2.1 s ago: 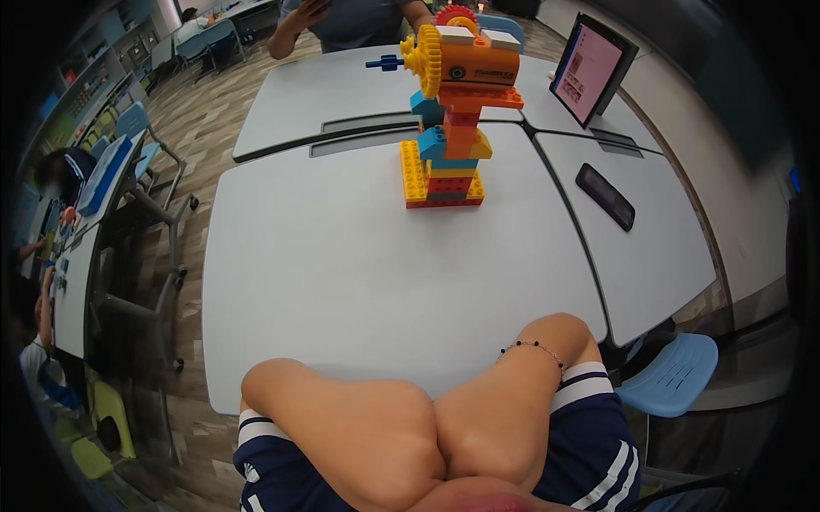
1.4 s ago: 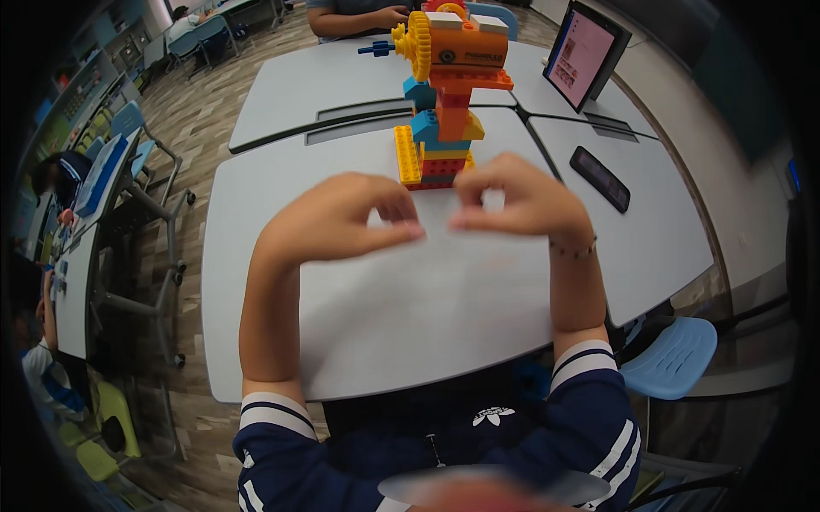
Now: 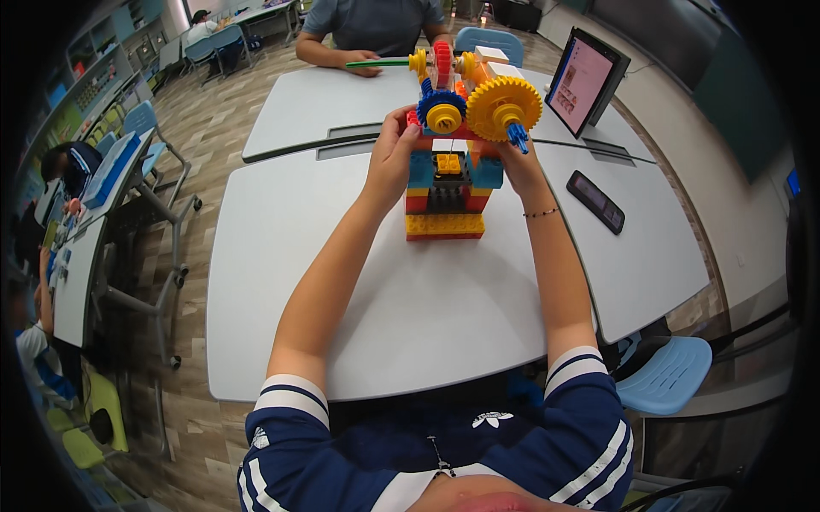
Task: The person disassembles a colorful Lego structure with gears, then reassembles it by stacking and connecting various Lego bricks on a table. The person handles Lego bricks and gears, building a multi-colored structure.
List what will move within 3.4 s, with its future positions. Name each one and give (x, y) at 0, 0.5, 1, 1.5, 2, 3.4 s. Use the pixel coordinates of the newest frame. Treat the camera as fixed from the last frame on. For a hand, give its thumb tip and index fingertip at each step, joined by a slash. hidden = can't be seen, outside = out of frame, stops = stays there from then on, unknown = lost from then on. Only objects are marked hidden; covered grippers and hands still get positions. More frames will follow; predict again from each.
Lego gear and motor assembly: (471, 100) (471, 99) (470, 95) (468, 90) (465, 90) (478, 78)
left hand: (415, 122)/(419, 108) (411, 119)/(420, 116) (413, 117)/(421, 116) (413, 116)/(420, 113) (414, 119)/(413, 109) (418, 133)/(417, 126)
right hand: (488, 128)/(480, 122) (482, 135)/(483, 130) (485, 132)/(479, 124) (487, 126)/(477, 118) (486, 124)/(476, 114) (502, 107)/(483, 98)

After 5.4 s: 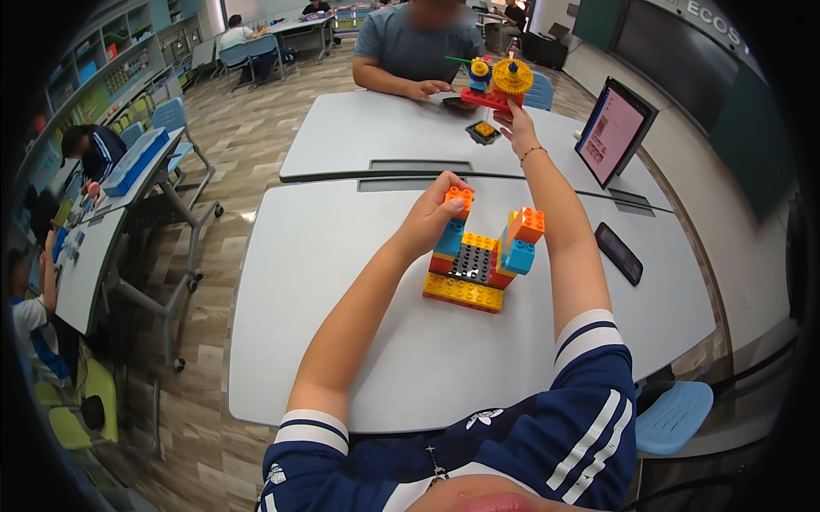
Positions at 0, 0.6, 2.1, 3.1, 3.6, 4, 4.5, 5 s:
Lego gear and motor assembly: (497, 84) (499, 109) (505, 124) (519, 132) stops
multicolored Lego tower: (516, 250) (517, 243) (520, 241) (518, 242) (519, 240) (513, 228) stops
multicolored Lego tower: (450, 233) (450, 228) (446, 228) (442, 223) (446, 232) (439, 228) stops
left hand: (462, 201)/(467, 193) (462, 200)/(466, 190) (454, 203)/(458, 191) (453, 189)/(459, 180) (451, 204)/(445, 185) (464, 268)/(419, 215) (456, 263)/(434, 230) (452, 262)/(432, 232)
right hand: (509, 97)/(502, 102) (506, 121)/(503, 125) (502, 135)/(510, 136) (554, 196)/(542, 175) (503, 224)/(500, 194) (476, 258)/(498, 217) (474, 254)/(479, 241) (476, 254)/(479, 244)

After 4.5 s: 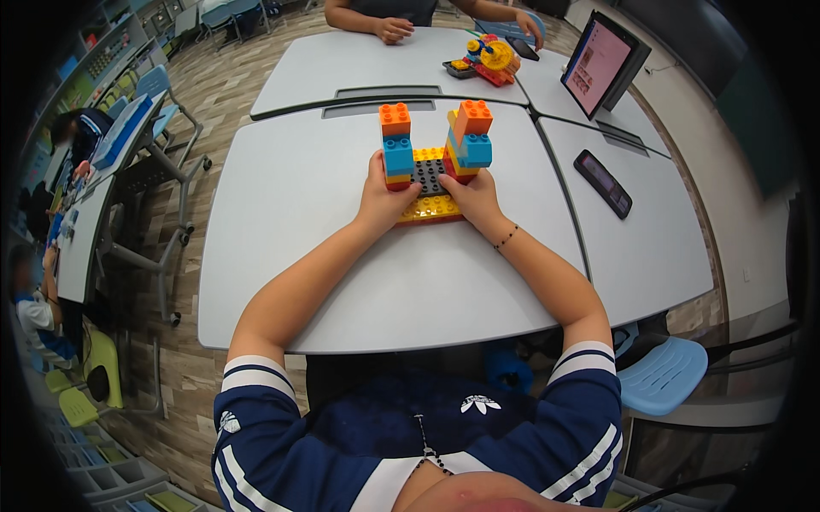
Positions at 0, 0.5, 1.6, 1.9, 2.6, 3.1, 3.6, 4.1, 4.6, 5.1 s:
multicolored Lego tower: (469, 142) (470, 142) (522, 121) (524, 127) (517, 136) stops
multicolored Lego tower: (397, 148) (396, 148) (390, 150) (390, 150) (395, 148) (394, 146) (317, 125) (261, 147) stops
left hand: (419, 187)/(396, 154) (416, 186)/(395, 157) (413, 192)/(390, 158) (413, 191)/(390, 157) (423, 182)/(391, 145) (412, 184)/(393, 147) (357, 146)/(345, 131) (291, 172)/(276, 159) (285, 171)/(273, 165) (310, 210)/(289, 194)
right hand: (439, 177)/(445, 165) (441, 177)/(445, 168) (496, 150)/(511, 136) (493, 154)/(519, 138) (494, 183)/(528, 139) (412, 205)/(414, 157) unknown

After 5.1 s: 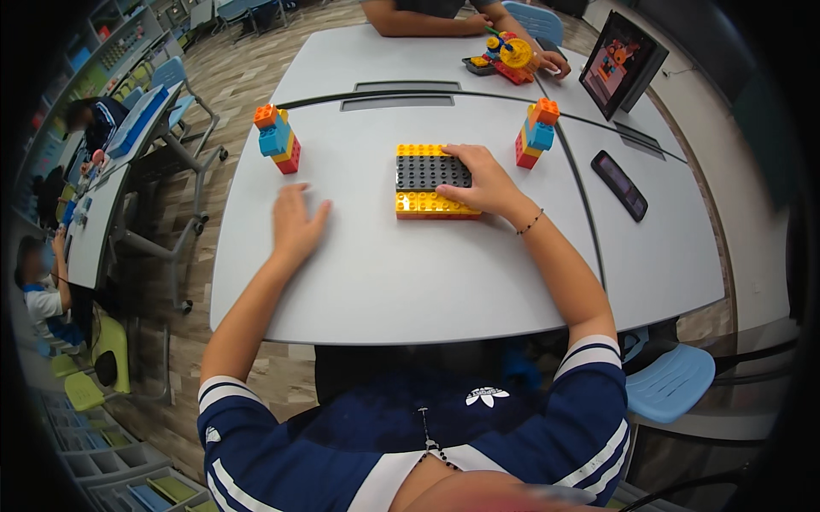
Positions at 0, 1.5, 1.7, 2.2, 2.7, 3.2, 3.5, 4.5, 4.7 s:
yellow and gray Lego base: (437, 180) (421, 206) stops
multicolored Lego tower: (278, 140) (320, 121) (396, 114) (384, 162) (400, 158) (394, 163) (389, 169) (390, 186) (398, 175)
small orange brick: hidden hidden (369, 59) (346, 114) (276, 135) (275, 140) stops
small blue square brick: hidden hidden hidden hidden (381, 119) (373, 127) (363, 132) (315, 115) (284, 110)
blue sloped brick: hidden hidden hidden hidden (347, 152) (345, 157) (343, 162) (335, 182) (338, 168)
yellow sloped brick: hidden hidden hidden hidden (420, 113) (410, 120) (403, 128) (401, 137) (413, 123)
left hand: (327, 201)/(307, 184) (313, 115)/(305, 112) (371, 104)/(367, 93) (348, 101)/(353, 124) (287, 139)/(277, 129) (295, 106)/(293, 101) (379, 139)/(366, 131) (301, 94)/(325, 125) (287, 109)/(285, 116)
right hand: (441, 188)/(447, 150) (429, 165)/(440, 123) (398, 109)/(404, 83) (365, 158)/(378, 128) (381, 140)/(391, 113) (372, 147)/(386, 121) (367, 157)/(381, 130) (367, 170)/(377, 139) (375, 155)/(385, 127)

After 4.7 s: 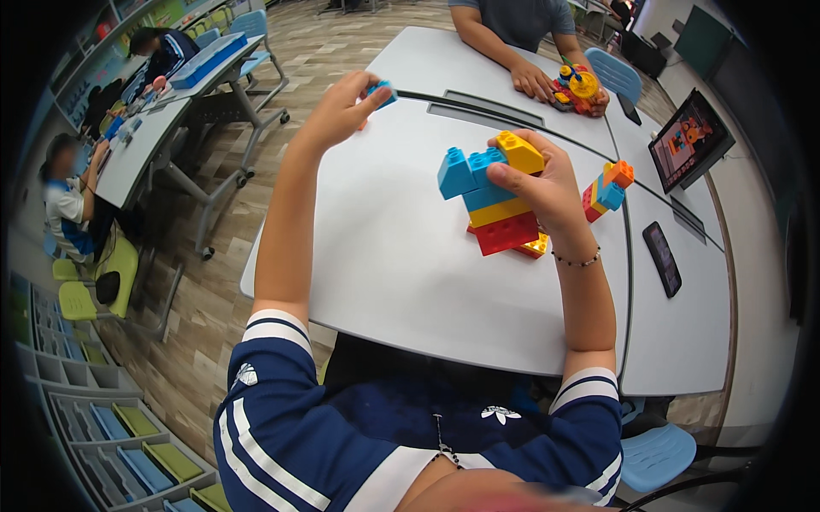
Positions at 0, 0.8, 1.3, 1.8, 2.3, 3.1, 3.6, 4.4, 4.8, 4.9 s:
multicolored Lego tower: (493, 196) (485, 195) (477, 184) (497, 182) (465, 202) (441, 234) (441, 224) (465, 220) stops
small blue square brick: (382, 93) (352, 144) stops
blue sloped brick: (454, 173) (449, 172) (443, 146) (338, 142) (329, 152) (312, 176) (312, 176) hidden hidden hidden
yellow sloped brick: (520, 151) (509, 152) (500, 137) (521, 130) (474, 154) (396, 165) (392, 165) stops
small blue square brick: hidden hidden hidden (488, 141) (447, 168) (420, 201) (422, 186) (350, 164) stops
left hand: (388, 94)/(380, 100) (390, 105)/(394, 102) (477, 146)/(463, 150) (361, 147)/(352, 123) (357, 149)/(355, 133) (400, 174)/(390, 157) (418, 187)/(414, 178) (355, 175)/(352, 158) (359, 171)/(353, 132) (359, 169)/(360, 132)
right hand: (481, 170)/(489, 145) (473, 165)/(483, 144) (483, 145)/(478, 136) (494, 148)/(491, 130) (452, 176)/(453, 154) (426, 227)/(429, 194) (425, 214)/(434, 175) (453, 192)/(459, 152) stops

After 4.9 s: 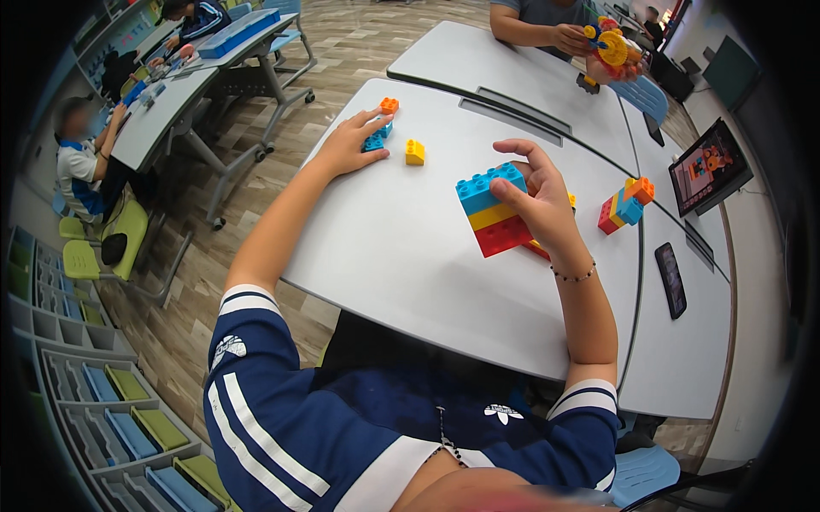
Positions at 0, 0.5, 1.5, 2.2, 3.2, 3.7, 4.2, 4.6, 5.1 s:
multicolored Lego tower: (495, 211) (497, 206) (499, 206) (495, 216) (455, 215) (466, 227) (473, 210) (472, 207) (450, 219)
small blue square brick: (383, 129) (392, 119) stops
yellow sloped brick: (415, 152) (415, 152) (415, 152) (393, 136) (395, 126) stops
small blue square brick: (374, 143) (376, 130) (381, 128) hidden (380, 124) stops
long blue brick: (491, 187) (489, 179) (495, 180) (492, 191) (450, 187) (371, 137) stops
left hand: (385, 154)/(390, 117) (382, 145)/(395, 113) (387, 124)/(381, 94) (392, 150)/(399, 131) (453, 187)/(440, 195) (361, 131)/(377, 143) (375, 151)/(372, 131) (377, 141)/(371, 122) (451, 206)/(434, 198)
right hand: (486, 182)/(495, 147) (488, 181)/(495, 151) (490, 182)/(496, 149) (487, 191)/(491, 158) (446, 217)/(448, 204) (455, 223)/(455, 208) (463, 208)/(462, 189) (462, 205)/(461, 187) (442, 231)/(445, 211)

